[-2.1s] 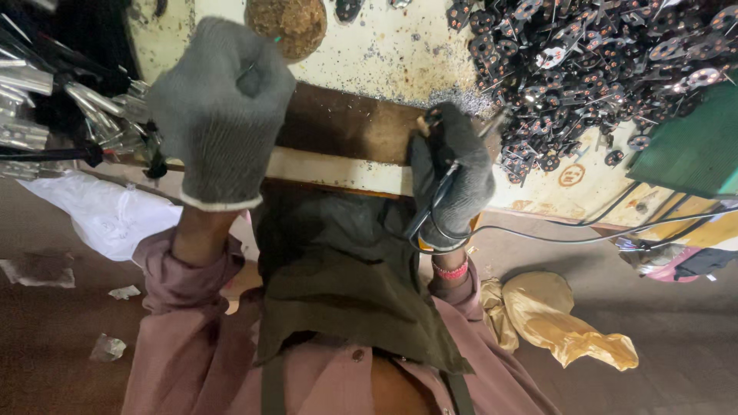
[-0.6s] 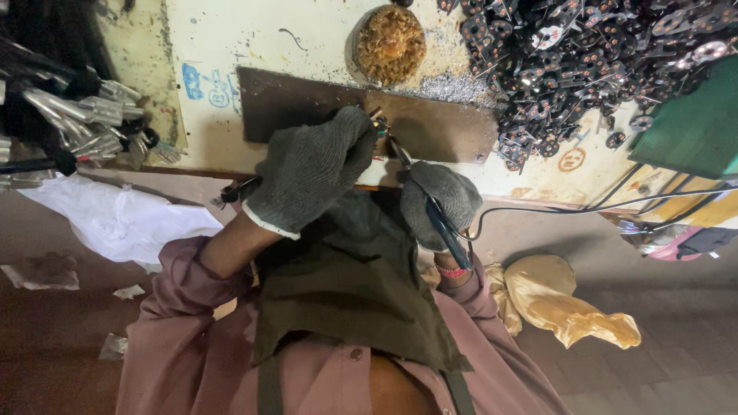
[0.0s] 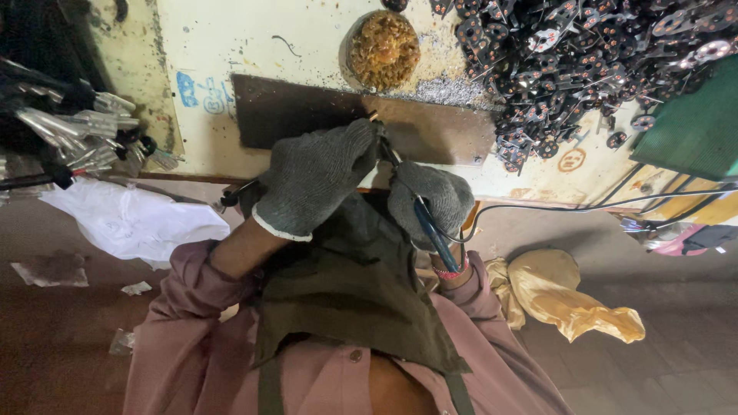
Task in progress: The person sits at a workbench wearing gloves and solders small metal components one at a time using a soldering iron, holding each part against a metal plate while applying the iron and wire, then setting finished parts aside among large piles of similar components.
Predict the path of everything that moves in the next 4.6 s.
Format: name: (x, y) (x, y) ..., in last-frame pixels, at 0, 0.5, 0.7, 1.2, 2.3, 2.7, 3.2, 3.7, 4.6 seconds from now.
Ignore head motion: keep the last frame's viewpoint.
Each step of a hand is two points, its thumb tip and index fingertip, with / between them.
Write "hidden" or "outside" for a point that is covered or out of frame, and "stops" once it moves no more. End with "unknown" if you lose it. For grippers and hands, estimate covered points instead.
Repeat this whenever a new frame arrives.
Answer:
soldering iron with blue handle: (417, 202) (420, 203) (419, 201) (420, 199) (432, 194) (460, 200) (403, 206) (441, 193) (438, 198)
black cable with coloured wire ends: (244, 191) (245, 192) (244, 193) (244, 191) (243, 193) (242, 189) (243, 194) (368, 154) (377, 183)
small round black metal component: (377, 127) (378, 127) (377, 125) (377, 124) (377, 127) (376, 134) (378, 130) (376, 131) (375, 154)
left hand: (371, 147)/(367, 141) (371, 150)/(374, 130) (372, 149)/(374, 129) (370, 144)/(369, 139) (368, 143)/(368, 134) (369, 144)/(365, 141) (373, 142)/(359, 141) (368, 172)/(369, 138) (368, 175)/(365, 173)
right hand: (403, 187)/(410, 172) (399, 190)/(408, 174) (398, 189)/(408, 174) (387, 186)/(402, 171) (421, 181)/(422, 174) (417, 187)/(432, 170) (381, 182)/(390, 165) (395, 167)/(428, 155) (391, 185)/(431, 158)

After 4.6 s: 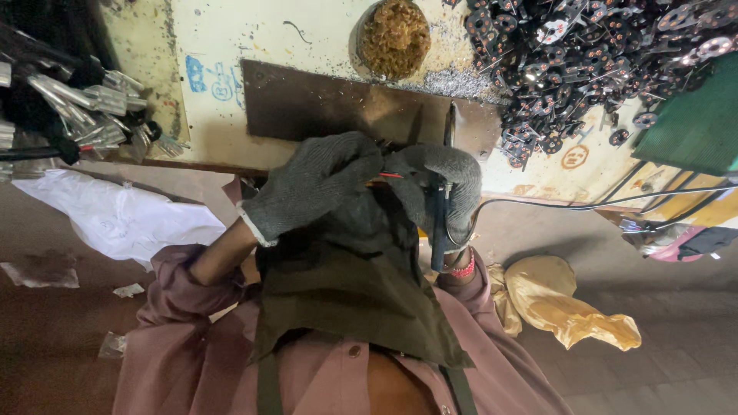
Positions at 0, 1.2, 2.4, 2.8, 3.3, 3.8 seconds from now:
soldering iron with blue handle: (444, 190) (445, 182) (459, 180) (422, 177) (425, 179) (424, 171)
black cable with coloured wire ends: (383, 174) (376, 148) (359, 38) (370, 152) (380, 138) (249, 181)
small round black metal component: (382, 145) (377, 123) (350, 2) (377, 129) (384, 125) (387, 120)
left hand: (374, 165)/(371, 165) (362, 158)/(363, 144) (360, 41)/(349, 38) (358, 156)/(358, 145) (369, 140)/(368, 125) (377, 135)/(371, 125)
right hand: (397, 177)/(438, 150) (411, 159)/(426, 138) (420, 153)/(462, 144) (382, 160)/(411, 140) (396, 144)/(409, 128) (384, 144)/(402, 121)

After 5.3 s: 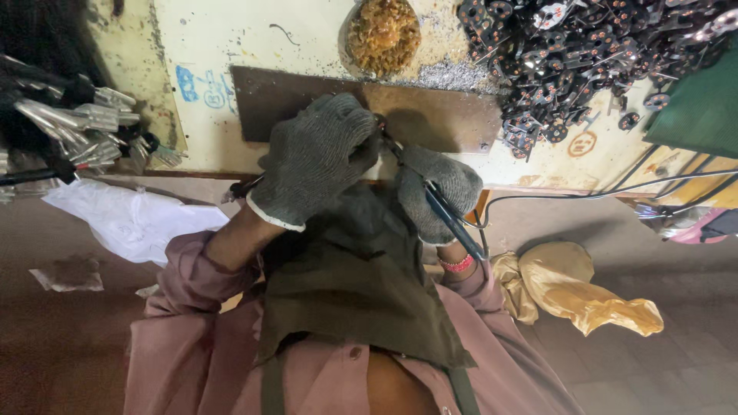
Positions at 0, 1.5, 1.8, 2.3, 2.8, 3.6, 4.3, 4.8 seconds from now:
soldering iron with blue handle: (431, 194) (429, 196) (421, 195) (460, 175) (447, 163) (411, 167) (474, 175) (467, 167)
black cable with coloured wire ends: (247, 187) (248, 182) (250, 184) (219, 189) (222, 194) (247, 180) hidden hidden
small round black metal component: (378, 122) (381, 122) (380, 122) (362, 119) (342, 116) hidden hidden hidden
left hand: (374, 144)/(370, 127) (375, 148)/(365, 133) (372, 143)/(367, 130) (329, 126)/(325, 125) (332, 128)/(328, 129) (372, 138)/(364, 129) (546, 87)/outside (31, 178)/outside
right hand: (407, 176)/(414, 156) (396, 175)/(408, 162) (404, 169)/(409, 156) (443, 141)/(440, 132) (437, 142)/(437, 121) (406, 152)/(400, 135) (462, 141)/(469, 129) (452, 128)/(455, 119)

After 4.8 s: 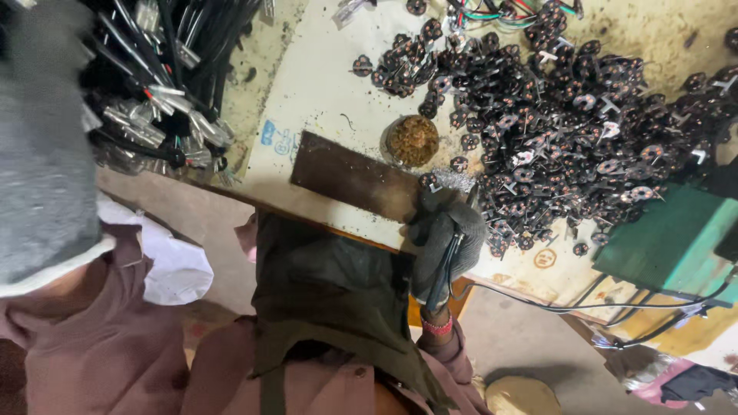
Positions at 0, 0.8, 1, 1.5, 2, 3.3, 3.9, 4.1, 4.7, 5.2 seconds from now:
soldering iron with blue handle: (454, 248) (490, 270) (474, 268) (460, 283) (435, 256) (440, 226) (420, 239) (414, 243) (419, 262) (412, 257)
black cable with coloured wire ends: hidden (387, 256) (377, 260) (365, 217) (379, 226) (385, 156) (368, 188) (378, 198) (276, 219) (276, 217)
small round black metal component: (429, 182) (429, 182) (429, 182) (429, 182) (429, 182) (428, 181) (394, 202) (388, 204) (388, 193) (389, 194)
left hand: (142, 159)/(118, 129) (363, 266)/(380, 243) (343, 273)/(360, 259) (364, 224)/(362, 214) (370, 232)/(370, 218) (378, 160)/(371, 160) (360, 189)/(354, 183) (371, 198)/(367, 192) (376, 203)/(377, 196) (381, 207)/(380, 201)
right hand: (448, 216)/(451, 210) (451, 233)/(452, 221) (465, 245)/(435, 234) (432, 234)/(422, 228) (392, 233)/(431, 225) (423, 207)/(440, 200) (386, 223)/(416, 211) (404, 219)/(419, 214) (401, 254)/(411, 241) (393, 247)/(400, 234)

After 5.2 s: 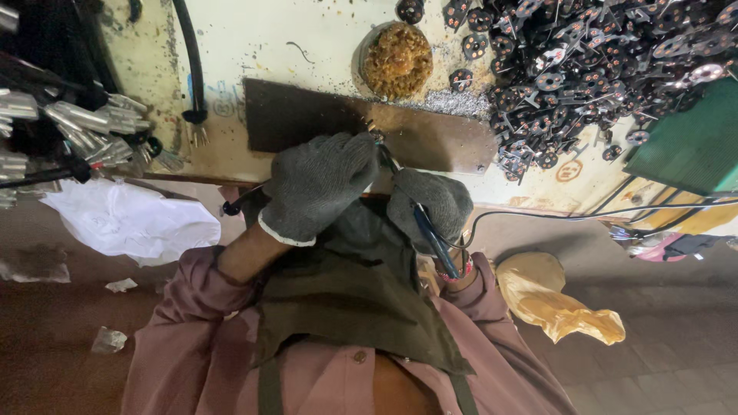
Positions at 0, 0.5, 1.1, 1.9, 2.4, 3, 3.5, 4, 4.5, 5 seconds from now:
soldering iron with blue handle: (416, 207) (423, 204) (418, 207) (428, 206) (419, 204) (464, 203) (436, 197) (414, 214) (420, 207) (421, 204)
black cable with coloured wire ends: (246, 198) (246, 201) (248, 199) (247, 200) (246, 201) (247, 202) (249, 199) (261, 206) (257, 216) (257, 216)
right hand: (393, 199)/(398, 183) (399, 190)/(408, 176) (392, 184)/(403, 174) (409, 199)/(422, 183) (403, 187)/(411, 176) (442, 182)/(452, 167) (421, 197)/(423, 164) (397, 193)/(399, 178) (400, 185)/(406, 170) (406, 184)/(409, 171)

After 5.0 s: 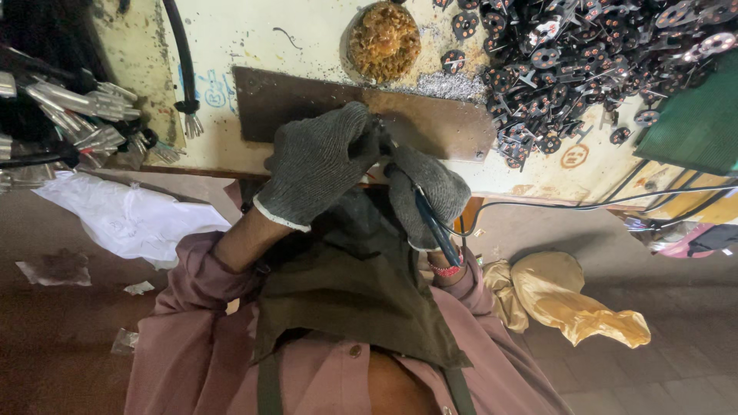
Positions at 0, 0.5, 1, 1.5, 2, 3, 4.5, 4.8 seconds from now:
soldering iron with blue handle: (419, 194) (478, 193) (451, 180) (446, 165) (449, 191) (434, 183) (442, 179) (448, 185)
black cable with coloured wire ends: (250, 205) (248, 207) (248, 205) (248, 205) (248, 205) (353, 157) (370, 150) (373, 147)
left hand: (376, 136)/(363, 131) (377, 131)/(361, 135) (376, 141)/(363, 142) (376, 148)/(364, 138) (375, 141)/(361, 137) (343, 172)/(345, 121) (360, 163)/(361, 150) (357, 146)/(353, 138)
right hand: (403, 174)/(405, 160) (453, 166)/(457, 144) (430, 154)/(442, 135) (414, 136)/(439, 121) (406, 159)/(441, 145) (442, 153)/(427, 143) (432, 160)/(436, 136) (432, 165)/(441, 148)

